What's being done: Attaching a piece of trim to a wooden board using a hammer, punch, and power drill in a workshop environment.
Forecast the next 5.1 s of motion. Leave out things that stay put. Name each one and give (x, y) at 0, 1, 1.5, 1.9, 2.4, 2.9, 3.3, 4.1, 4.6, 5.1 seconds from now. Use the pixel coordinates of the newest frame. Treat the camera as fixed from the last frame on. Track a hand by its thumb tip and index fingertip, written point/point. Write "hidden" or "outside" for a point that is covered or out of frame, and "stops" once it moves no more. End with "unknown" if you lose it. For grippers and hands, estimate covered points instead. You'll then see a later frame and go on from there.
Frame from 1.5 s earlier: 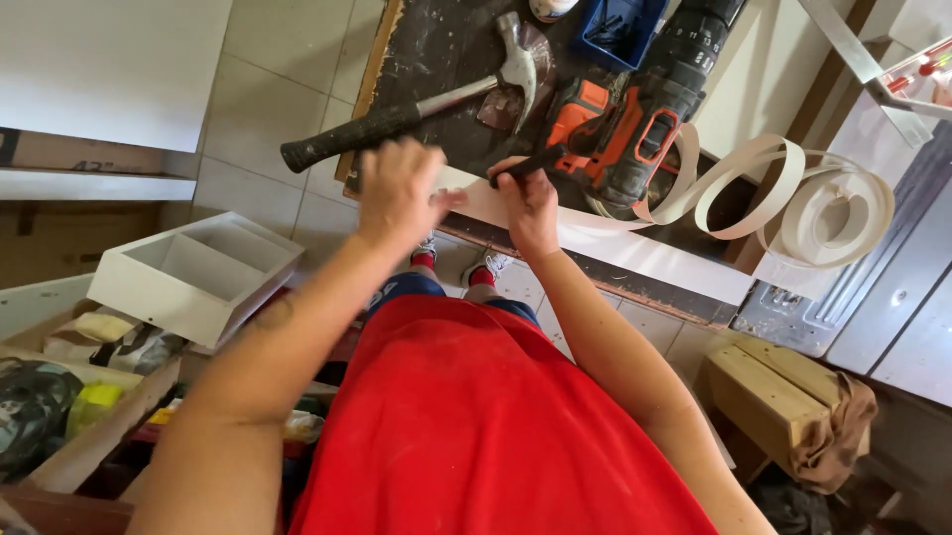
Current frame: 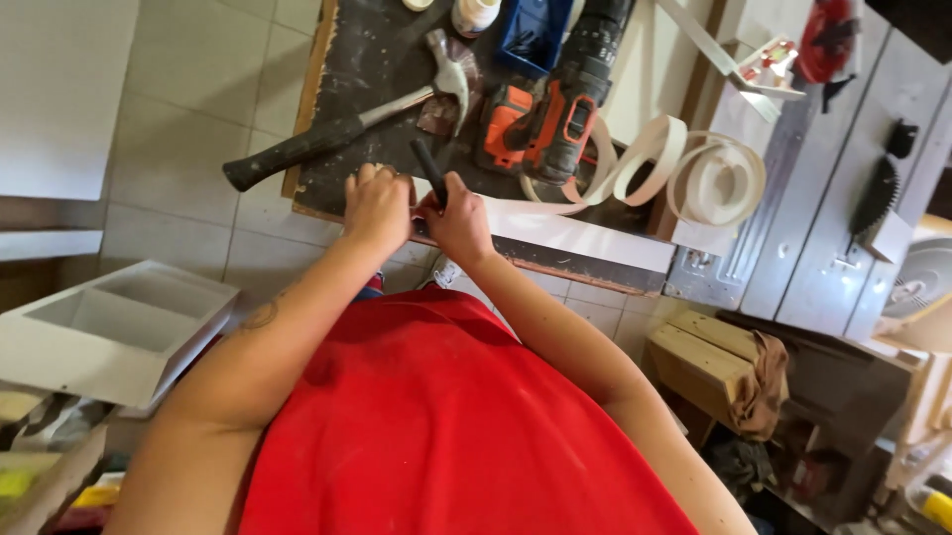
black metal hole punch: (430, 171) (461, 183) (458, 71) outside (447, 21) (447, 161) (449, 178) (493, 206) (471, 178) (465, 182)
countersink drill bit with orange collar: hidden hidden outside outside outside outside outside outside outside (433, 9)
coiled white edge banding trim: (662, 171) (660, 169) (663, 170) (672, 178) (684, 177) (684, 178) (680, 164) stops
left hand: (407, 201)/(406, 201) (404, 188)/(398, 183) (400, 203)/(405, 198) (393, 231)/(392, 233) (393, 202)/(390, 204) (400, 198)/(392, 180) (413, 148)/(418, 150) outside outside (417, 28)/(435, 21)
right hand: (419, 210)/(435, 201) (440, 220)/(460, 211) (427, 108)/(449, 110) (423, 4)/(437, 8) (421, 25)/(426, 58) (442, 162)/(421, 157) (427, 190)/(434, 151) (478, 180)/(443, 171) (459, 182)/(429, 153) (457, 185)/(422, 178)

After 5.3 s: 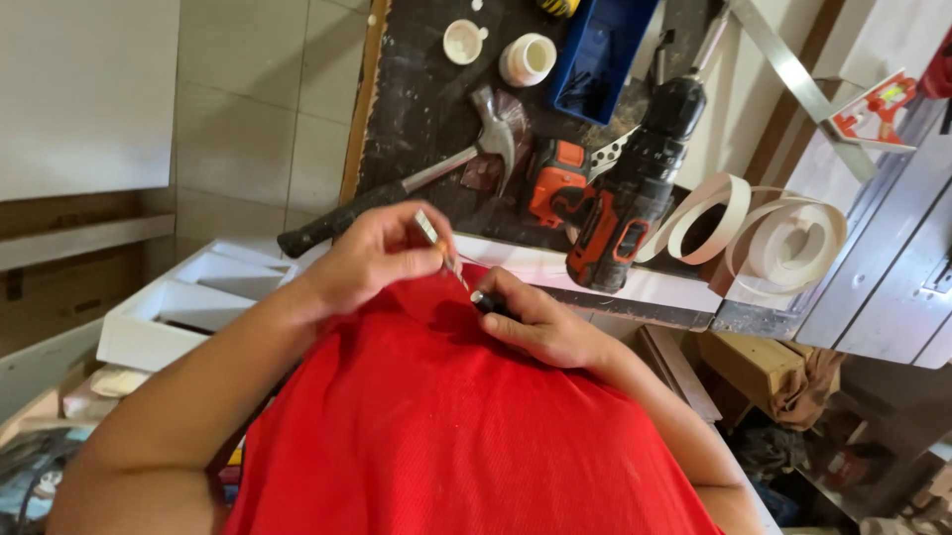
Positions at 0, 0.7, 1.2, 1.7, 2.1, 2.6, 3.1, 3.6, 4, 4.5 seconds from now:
black metal hole punch: (494, 306) (497, 361) (497, 370) (495, 367) (495, 361) (492, 359) (492, 357) (489, 360) (490, 359) (501, 355)
countersink drill bit with orange collar: (443, 253) (429, 343) (430, 351) (426, 354) (427, 345) (429, 346) (428, 343) (428, 349) (432, 348) (441, 341)
left hand: (446, 263)/(455, 240) (435, 348)/(444, 337) (438, 357)/(444, 346) (438, 362)/(441, 352) (442, 356)/(441, 339) (452, 355)/(448, 342) (444, 348)/(442, 338) (450, 352)/(447, 344) stops
right hand: (485, 316)/(471, 307) (476, 375)/(457, 350) (476, 384)/(456, 359) (473, 381)/(455, 354) (474, 374)/(456, 348) (469, 373)/(451, 348) (470, 371)/(452, 346) (471, 372)/(453, 349) (473, 372)/(453, 350) (482, 366)/(466, 348)

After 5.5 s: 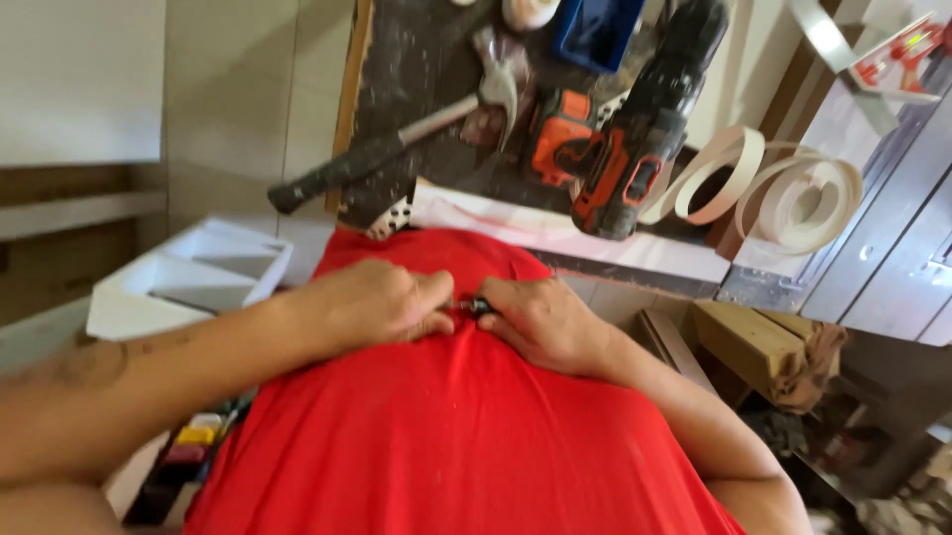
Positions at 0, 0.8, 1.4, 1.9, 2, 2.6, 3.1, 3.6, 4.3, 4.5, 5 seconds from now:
black metal hole punch: (485, 306) (502, 297) (499, 306) (497, 304) (496, 304) (502, 301) (505, 300) (488, 312) (478, 320) (483, 314) (508, 277)
countersink drill bit with orange collar: (451, 305) (466, 289) (464, 297) (466, 298) (464, 298) (448, 284) (459, 280) (456, 306) (471, 275) (475, 267) (486, 244)
left hand: (455, 324)/(437, 301) (464, 293)/(433, 289) (455, 287)/(428, 295) (458, 286)/(433, 298) (462, 291)/(434, 298) (452, 288)/(422, 284) (471, 286)/(468, 274) (455, 312)/(429, 306) (464, 314)/(442, 310) (467, 315)/(443, 309) (499, 267)/(492, 232)
right hand: (476, 317)/(494, 314) (492, 309)/(481, 304) (488, 317)/(480, 316) (488, 317)/(483, 314) (488, 316)/(483, 312) (492, 308)/(480, 303) (496, 311)/(483, 304) (480, 327)/(485, 322) (473, 333)/(481, 323) (476, 329)/(485, 323) (506, 257)/(485, 279)

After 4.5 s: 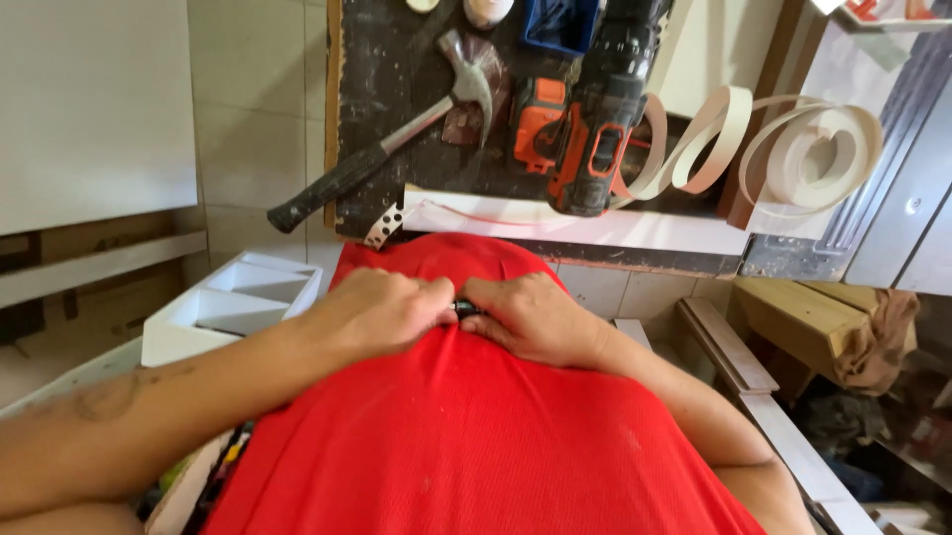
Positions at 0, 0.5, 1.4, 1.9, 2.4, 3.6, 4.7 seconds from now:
black metal hole punch: (470, 308) (484, 266) (375, 290) (309, 309) (308, 217) (422, 101) (410, 106)
countersink drill bit with orange collar: (452, 261) (457, 236) (337, 243) (275, 268) (298, 174) (420, 57) (404, 57)
perforated piece of white trim: (385, 226) (385, 226) (385, 226) (385, 226) hidden (402, 234) (490, 218)
left hand: (454, 310)/(434, 307) (471, 256)/(465, 224) (336, 251)/(344, 265) (253, 277)/(270, 289) (257, 180)/(274, 194) (415, 57)/(398, 52) (456, 219)/(453, 209)
right hand: (463, 322)/(475, 317) (479, 246)/(463, 271) (438, 30)/(421, 7) outside (323, 229)/(319, 199) (502, 214)/(504, 220) (561, 221)/(585, 234)

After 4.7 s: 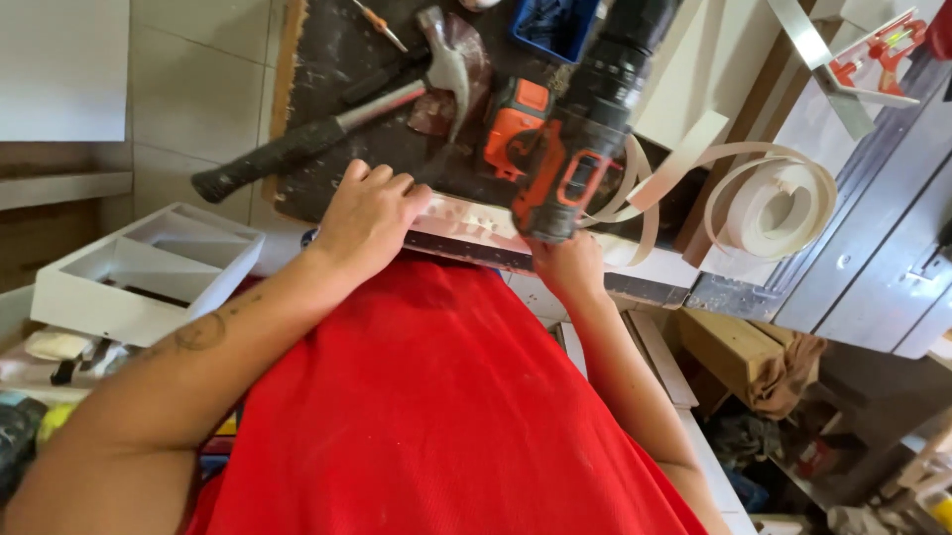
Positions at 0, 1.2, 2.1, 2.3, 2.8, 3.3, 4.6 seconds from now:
coiled white edge banding trim: (696, 193) (689, 193) (689, 211) (685, 209) (679, 203) stops
perforated piece of white trim: (454, 215) (472, 233) (388, 226) (382, 225) (377, 223) (382, 217) (463, 245)
left hand: (417, 214)/(415, 204) (448, 243)/(450, 246) (432, 246)/(448, 226) (446, 254)/(472, 237) (441, 272)/(463, 232) (432, 274)/(449, 227) (448, 239)/(438, 236)
right hand: (525, 231)/(548, 248) (543, 243)/(558, 237) (536, 252)/(493, 235) (535, 252)/(490, 234) (535, 251)/(494, 232) (539, 254)/(495, 231) (555, 245)/(560, 240)

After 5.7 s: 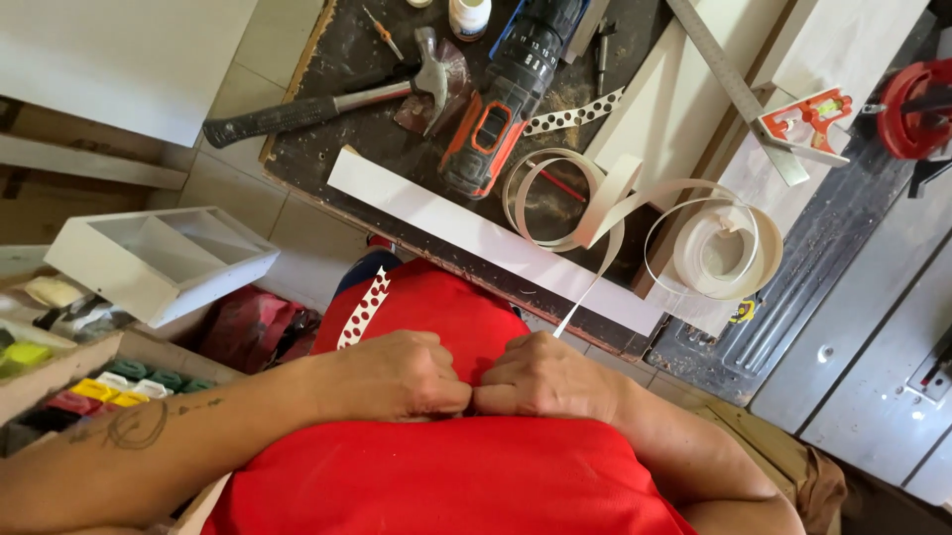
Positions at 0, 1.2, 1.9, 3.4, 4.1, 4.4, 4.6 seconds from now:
black metal hole punch: (372, 80) (372, 80) (372, 80) (372, 80) (378, 70) (357, 55) (326, 111)
coiled white edge banding trim: (640, 223) (627, 194) (628, 196) (637, 227) stops
perforated piece of white trim: (364, 309) outside hidden hidden hidden hidden hidden
left hand: (441, 395)/(425, 407) outside (381, 197)/(380, 193) (369, 115)/(361, 106) (372, 83)/(362, 76) (360, 71)/(354, 66) (362, 138)/(362, 131)
right hand: (497, 401)/(495, 406) (455, 240)/(455, 225) (411, 221)/(418, 218) (450, 232)/(426, 219) (458, 240)/(427, 216) (459, 240)/(428, 216) (449, 235)/(427, 216)

